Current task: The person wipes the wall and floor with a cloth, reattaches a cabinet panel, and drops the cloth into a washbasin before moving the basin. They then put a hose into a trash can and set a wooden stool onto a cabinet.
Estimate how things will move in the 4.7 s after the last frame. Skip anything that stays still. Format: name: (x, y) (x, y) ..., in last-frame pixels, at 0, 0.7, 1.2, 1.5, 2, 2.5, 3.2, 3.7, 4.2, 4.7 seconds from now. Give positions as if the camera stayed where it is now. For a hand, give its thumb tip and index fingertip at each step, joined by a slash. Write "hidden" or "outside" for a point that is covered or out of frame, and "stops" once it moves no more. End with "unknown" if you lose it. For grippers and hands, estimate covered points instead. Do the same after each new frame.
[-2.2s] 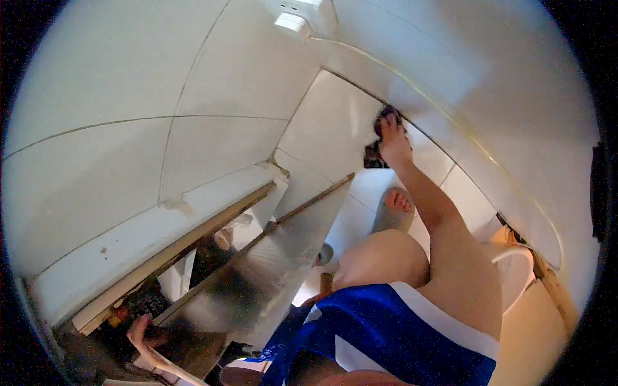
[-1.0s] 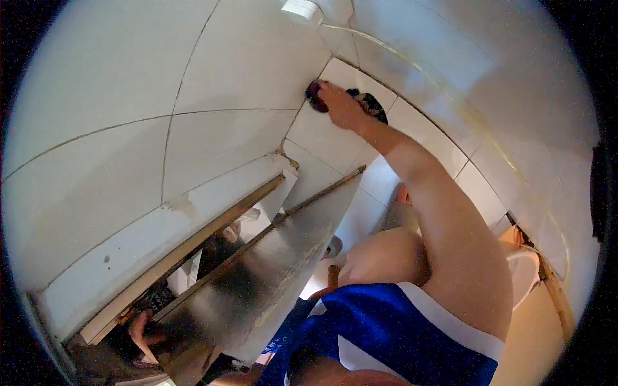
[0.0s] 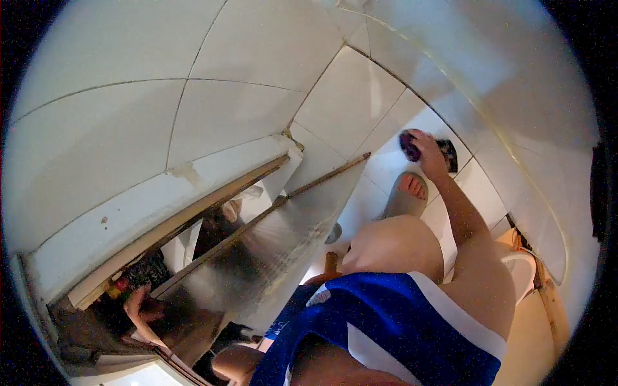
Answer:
dark patterned cloth: (425, 149) (331, 123) (340, 79) (356, 63) (431, 135) (427, 127) (352, 110) (392, 125) (447, 198) (444, 223)
cabinet door panel with gold trim: (256, 262) (261, 266) (256, 260) (254, 258) (256, 263) (254, 255) (252, 255) (263, 271) (254, 268) (279, 245)
left hand: (156, 297)/(132, 285) (156, 296)/(136, 287) (149, 307)/(142, 291) (153, 300)/(134, 288) (152, 309)/(141, 288) (152, 296)/(128, 287) (145, 294)/(125, 281) (163, 311)/(152, 301) (162, 299)/(156, 294) (192, 319)/(171, 320)
right hand: (421, 152)/(414, 142) (330, 139)/(310, 137) (339, 95)/(326, 84) (349, 78)/(343, 60) (426, 146)/(430, 122) (427, 150)/(420, 126) (335, 126)/(319, 121) (378, 153)/(373, 153) (433, 185)/(426, 170) (367, 186)/(361, 175)

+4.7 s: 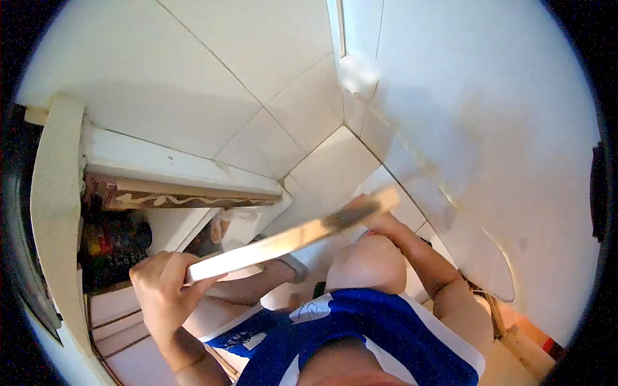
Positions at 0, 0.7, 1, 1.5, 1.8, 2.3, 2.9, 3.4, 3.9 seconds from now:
cabinet door panel with gold trim: (290, 239) (297, 151) (301, 145) (300, 134) (302, 128) (301, 131) (270, 182) (260, 183) (265, 174)
left hand: (213, 273)/(192, 267) (242, 190)/(210, 198) (248, 152)/(217, 153) (253, 114)/(223, 115) (259, 97)/(226, 97) (256, 111)/(223, 114) (252, 163)/(224, 137) (224, 215)/(201, 167) (221, 229)/(194, 214)
right hand: (348, 222)/(344, 215) (331, 122)/(333, 124) (333, 103)/(327, 107) (339, 90)/(338, 90) (334, 97)/(345, 96) (331, 96)/(344, 97) (277, 93)/(247, 50) (301, 88)/(297, 69) (298, 88)/(293, 68)

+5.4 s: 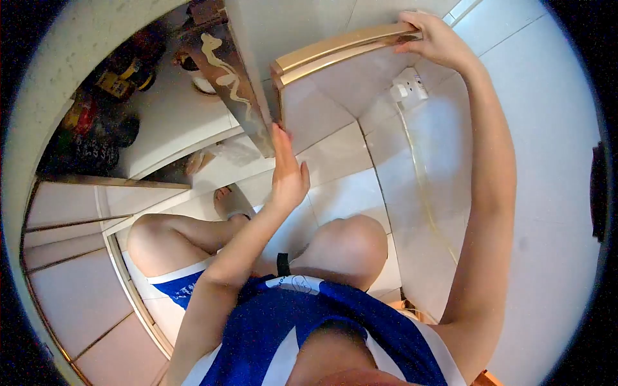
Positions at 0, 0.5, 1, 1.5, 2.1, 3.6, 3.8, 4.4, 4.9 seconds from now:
dark patterned cloth: (412, 235) (412, 235) (412, 235) (368, 240) (373, 159) (313, 159) (303, 161) (319, 151) (294, 182)
cabinet door panel with gold trim: (333, 92) (327, 82) (327, 71) (322, 76) stops
left hand: (304, 161)/(284, 130) (305, 150)/(290, 121) (311, 139)/(291, 111) (302, 172)/(292, 144) (298, 210)/(291, 187) (311, 135)/(297, 120) (308, 139)/(282, 123) (295, 172)/(286, 160) (287, 211)/(286, 202)
right hand: (403, 47)/(406, 32) (405, 44)/(409, 29) (419, 82)/(422, 73) (358, 247)/(369, 232) (373, 167)/(381, 153) (312, 171)/(305, 162) (304, 171)/(293, 166) (309, 158)/(307, 147) (295, 192)/(287, 188)

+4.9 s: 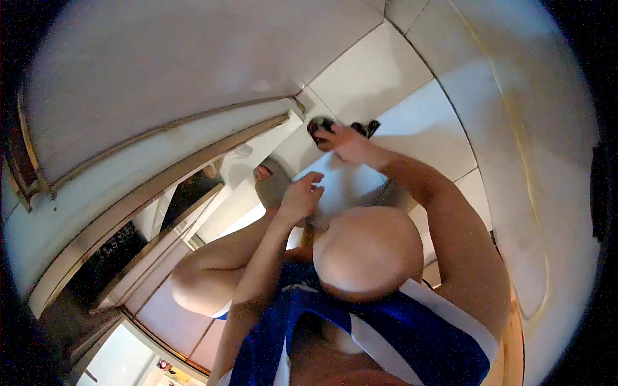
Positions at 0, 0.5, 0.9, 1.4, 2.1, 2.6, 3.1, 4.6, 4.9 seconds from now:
dark patterned cloth: (331, 131) (341, 117) (393, 88) (444, 210) (428, 267) (469, 186) (471, 228) (453, 238) (464, 227)
left hand: (323, 189)/(321, 173) (306, 231)/(308, 224) (294, 224)/(298, 215) (283, 236)/(289, 224) (334, 313)/(354, 301) (323, 275)/(349, 255) (319, 258)/(340, 233) (300, 273)/(326, 250) (304, 264)/(330, 242)
right hand: (334, 147)/(324, 145) (349, 128)/(335, 120) (395, 91)/(391, 72) (436, 219)/(454, 210) (425, 273)/(434, 274) (452, 183)/(465, 171) (478, 235)/(489, 237) (455, 253)/(465, 253) (472, 233)/(485, 228)

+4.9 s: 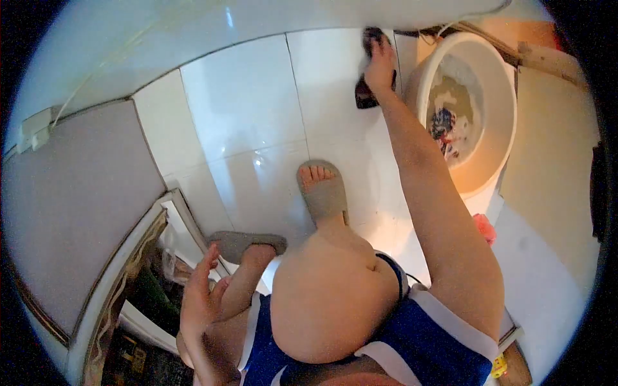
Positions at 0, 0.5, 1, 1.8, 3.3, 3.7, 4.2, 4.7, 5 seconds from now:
dark patterned cloth: (371, 68) (382, 218) (372, 117) (275, 82) (242, 69) (252, 193) (250, 177) (180, 103) (185, 176)
small wooden stool: hidden hidden hidden hidden hidden (289, 266) (288, 265) (232, 269) (229, 285)
left hand: (228, 283)/(214, 249) (235, 284)/(224, 249) (230, 283)/(217, 249) (223, 290)/(209, 255) (257, 284)/(253, 264) (301, 287)/(301, 276) (305, 289)/(305, 281) (242, 266)/(252, 252) (227, 289)/(238, 270)
right hand: (376, 59)/(375, 39) (380, 225)/(375, 218) (387, 117)/(385, 106) (280, 86)/(267, 77) (243, 69)/(228, 60) (256, 202)/(240, 208) (256, 171)/(236, 177) (179, 104)/(165, 102) (191, 177)/(181, 181)

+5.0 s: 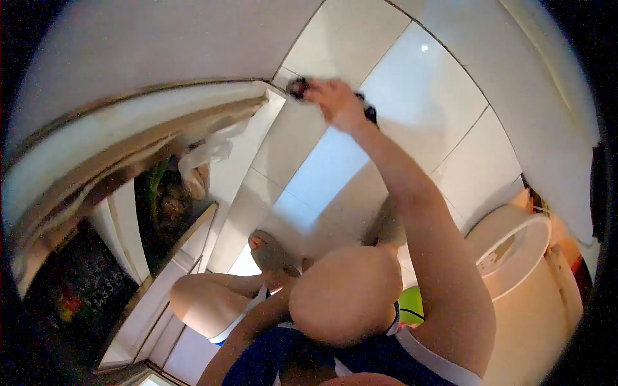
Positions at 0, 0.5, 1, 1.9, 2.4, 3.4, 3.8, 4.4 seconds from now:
dark patterned cloth: (319, 95) (314, 233) (436, 267) (374, 190) (406, 271) (400, 284) (417, 282) (429, 309)
small wooden stool: (308, 262) (337, 287) (350, 297) (350, 297) (350, 297) (350, 297) hidden hidden
left hand: (406, 301)/(409, 279) (332, 312)/(337, 300) (288, 353)/(284, 344) (207, 350)/(187, 331) (217, 365)/(196, 347) (223, 361)/(204, 344) (221, 372)/(206, 362) (214, 379)/(198, 372)
right hand: (324, 102)/(309, 95) (321, 234)/(310, 235) (449, 270)/(457, 258) (364, 197)/(367, 184) (413, 266)/(424, 258) (423, 281)/(430, 277) (432, 284)/(434, 280) (451, 313)/(451, 308)

